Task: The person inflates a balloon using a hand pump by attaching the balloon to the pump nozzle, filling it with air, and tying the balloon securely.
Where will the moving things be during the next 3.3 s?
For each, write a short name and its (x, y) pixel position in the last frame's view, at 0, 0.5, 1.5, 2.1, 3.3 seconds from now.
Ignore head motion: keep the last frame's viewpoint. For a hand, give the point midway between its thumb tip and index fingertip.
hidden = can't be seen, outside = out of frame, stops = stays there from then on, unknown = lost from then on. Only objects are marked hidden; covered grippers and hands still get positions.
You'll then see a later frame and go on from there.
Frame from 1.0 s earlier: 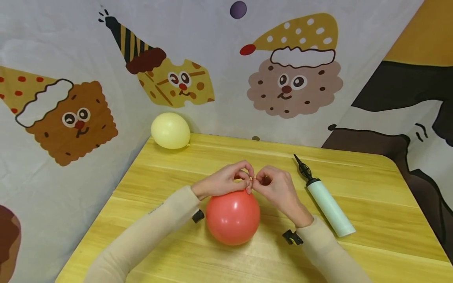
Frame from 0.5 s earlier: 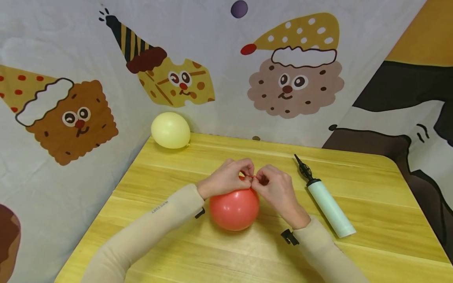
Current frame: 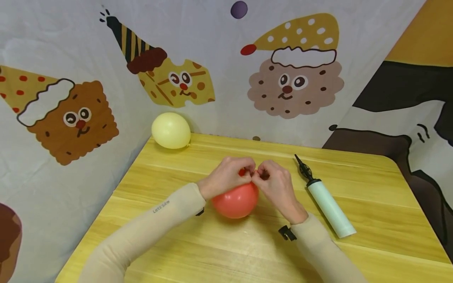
left hand: (252, 175) (250, 172) (249, 175) (242, 180) unknown
right hand: (259, 176) (258, 176) (253, 180) (250, 183) unknown

